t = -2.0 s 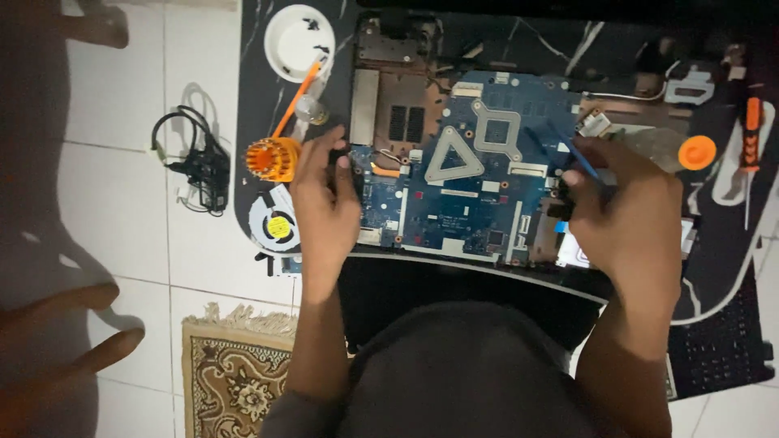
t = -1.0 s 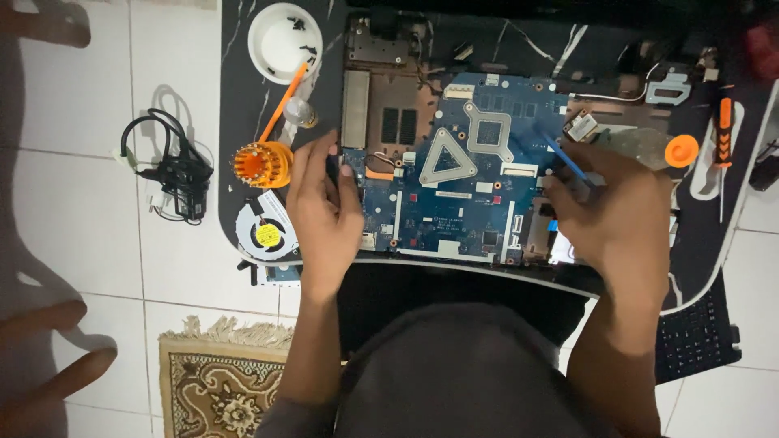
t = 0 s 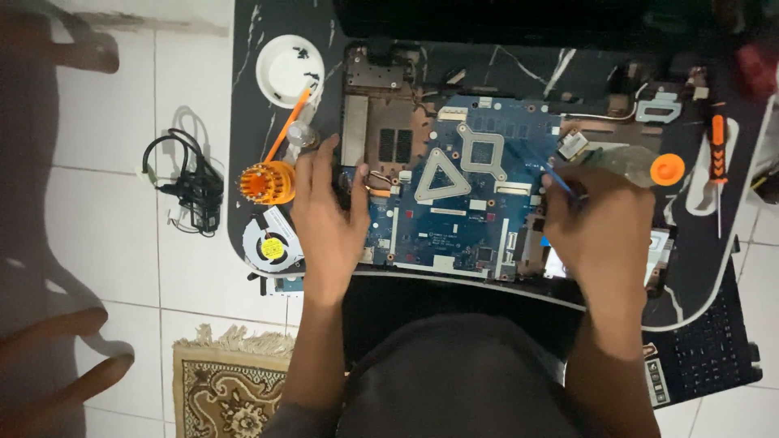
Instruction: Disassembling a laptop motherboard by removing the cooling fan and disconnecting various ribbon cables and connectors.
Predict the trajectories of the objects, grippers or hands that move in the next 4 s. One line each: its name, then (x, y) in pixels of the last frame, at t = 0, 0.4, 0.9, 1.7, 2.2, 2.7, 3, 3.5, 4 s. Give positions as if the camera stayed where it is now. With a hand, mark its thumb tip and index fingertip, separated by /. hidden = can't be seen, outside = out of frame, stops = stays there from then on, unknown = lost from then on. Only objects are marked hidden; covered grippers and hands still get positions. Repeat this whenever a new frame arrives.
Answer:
blue plastic pry tool: (557, 180) (551, 181) (533, 175) (536, 181) (532, 190) (535, 192) (537, 193) (530, 192) (519, 193)
blue laptop motherboard: (460, 190) (457, 186) (463, 188) (475, 188) (472, 190) (472, 192) (482, 194) (490, 194) (502, 188)
left hand: (359, 170)/(336, 137) (368, 170)/(355, 137) (482, 141)/(516, 113) (545, 102)/(543, 101) (533, 107)/(528, 106) (541, 107)/(537, 86) (566, 133)/(543, 97) (562, 133)/(552, 95) (569, 130)/(565, 107)
right hand: (556, 184)/(556, 170) (539, 177)/(544, 175) (543, 192)/(539, 176) (543, 198)/(543, 169) (546, 203)/(544, 166) (551, 198)/(548, 170) (552, 197)/(551, 169) (545, 204)/(545, 172) (528, 216)/(542, 173)

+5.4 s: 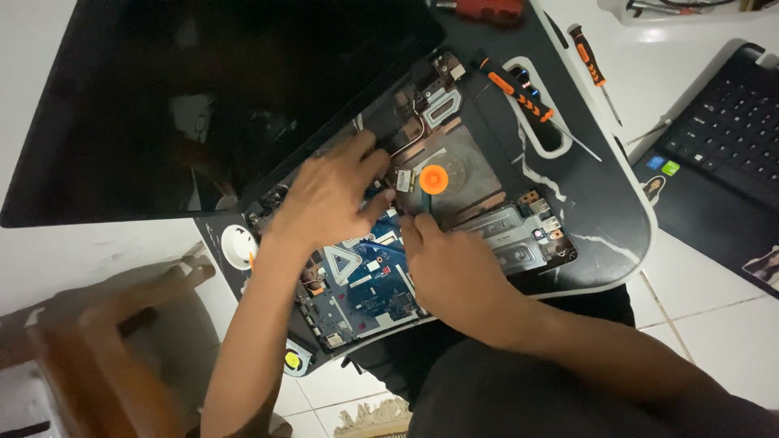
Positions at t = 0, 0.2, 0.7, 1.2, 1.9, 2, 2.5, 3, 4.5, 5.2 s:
blue plastic pry tool: (389, 247) (389, 249) (385, 249) (387, 250) (389, 256) (406, 267) (455, 270) (443, 260) (397, 189) (400, 189)
blue laptop motherboard: (359, 259) (360, 262) (356, 266) (357, 266) (351, 271) (354, 267) (350, 265) (317, 268) (345, 257) (344, 266)
left hand: (388, 190)/(379, 178) (389, 193)/(384, 178) (367, 189)/(368, 179) (351, 184)/(377, 180) (342, 196)/(370, 183) (344, 189)/(373, 183) (378, 194)/(375, 188) (360, 295)/(329, 265) (359, 339)/(294, 291) (348, 340)/(295, 316)
right hand: (424, 255)/(408, 221) (420, 259)/(409, 221) (418, 264)/(405, 221) (419, 267)/(407, 224) (416, 271)/(394, 240) (425, 277)/(394, 253) (452, 286)/(431, 270) (444, 279)/(428, 267) (408, 211)/(410, 198) (413, 209)/(414, 201)

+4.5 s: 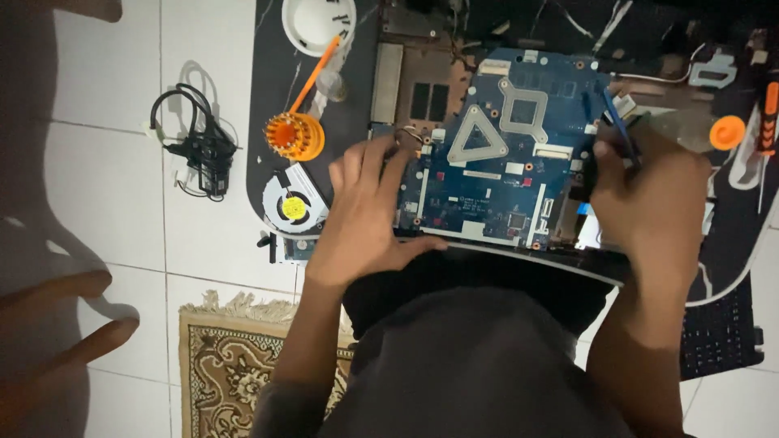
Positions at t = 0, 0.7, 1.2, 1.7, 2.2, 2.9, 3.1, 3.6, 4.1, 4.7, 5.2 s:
blue plastic pry tool: (618, 124) (614, 127) (608, 132) (599, 172) (574, 264) (596, 248) (605, 239) (600, 243) (590, 250) (587, 254) (591, 262)
blue laptop motherboard: (497, 151) (494, 160) (492, 156) (492, 165) (488, 166) (498, 160) (503, 156) (506, 158) (506, 159) (505, 163) (503, 165)
left hand: (447, 246)/(412, 146) (449, 242)/(420, 179) (452, 238)/(420, 185) (454, 240)/(418, 182) (447, 244)/(386, 177) (448, 239)/(343, 216) (451, 237)/(343, 216) (457, 237)/(356, 213) (460, 235)/(358, 207) (460, 239)/(363, 202) (458, 242)/(362, 201)
right hand: (610, 154)/(620, 142) (605, 155)/(610, 147) (596, 163)/(605, 149) (558, 203)/(602, 145) (542, 267)/(556, 244) (552, 261)/(576, 253) (568, 255)/(588, 254) (579, 257)/(592, 271) (579, 259)/(583, 276) (572, 260)/(577, 269) (570, 264)/(574, 275)

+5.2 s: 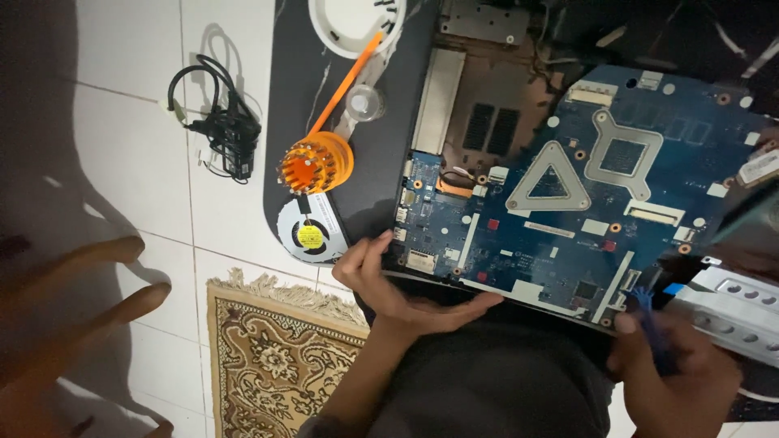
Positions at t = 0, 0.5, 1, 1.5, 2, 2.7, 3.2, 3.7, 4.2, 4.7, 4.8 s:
blue plastic pry tool: (651, 326) (642, 322) (638, 322) (658, 308) (714, 319) (754, 353) (722, 343) (687, 331) (666, 311) (659, 312) (658, 310)
blue laptop motherboard: (568, 200) (564, 200) (569, 203) (574, 198) (592, 203) (603, 217) (585, 224) (586, 216) (577, 210) stops
left hand: (497, 292)/(389, 232) (496, 291)/(397, 227) (504, 301)/(395, 219) (440, 268)/(372, 173) (398, 289)/(364, 175) (357, 271)/(368, 188) (360, 274)/(359, 181) (402, 278)/(382, 190) (401, 229)/(376, 194) (402, 230)/(391, 177) (401, 231)/(389, 181)
right hand: (624, 323)/(626, 335) (623, 322)/(616, 346) (617, 331)/(620, 343) (637, 320)/(631, 337) (681, 331)/(686, 329) (718, 356)/(705, 344) (680, 360)/(673, 337) (659, 336)/(649, 330) (636, 327)/(629, 339) (630, 322)/(620, 342) (626, 321)/(624, 334)

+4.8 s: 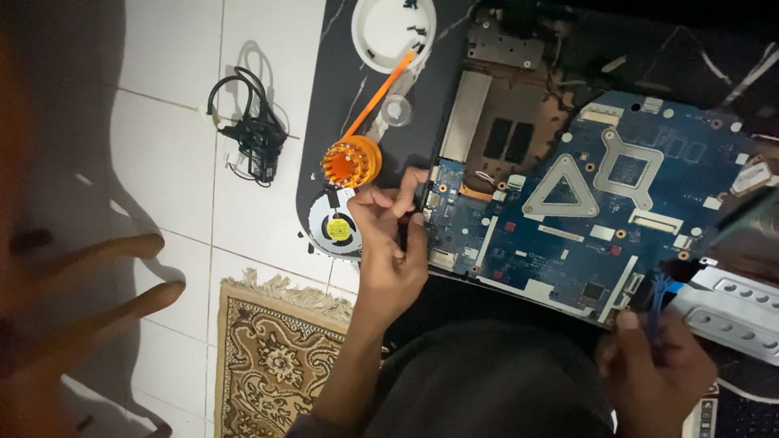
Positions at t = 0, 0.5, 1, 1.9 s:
left hand: (419, 224)/(410, 178) (416, 223)/(399, 189) (415, 219)/(407, 171) (411, 244)/(404, 205)
right hand: (627, 317)/(625, 329) (623, 315)/(615, 330) (619, 317)/(610, 333) (619, 313)/(606, 332)

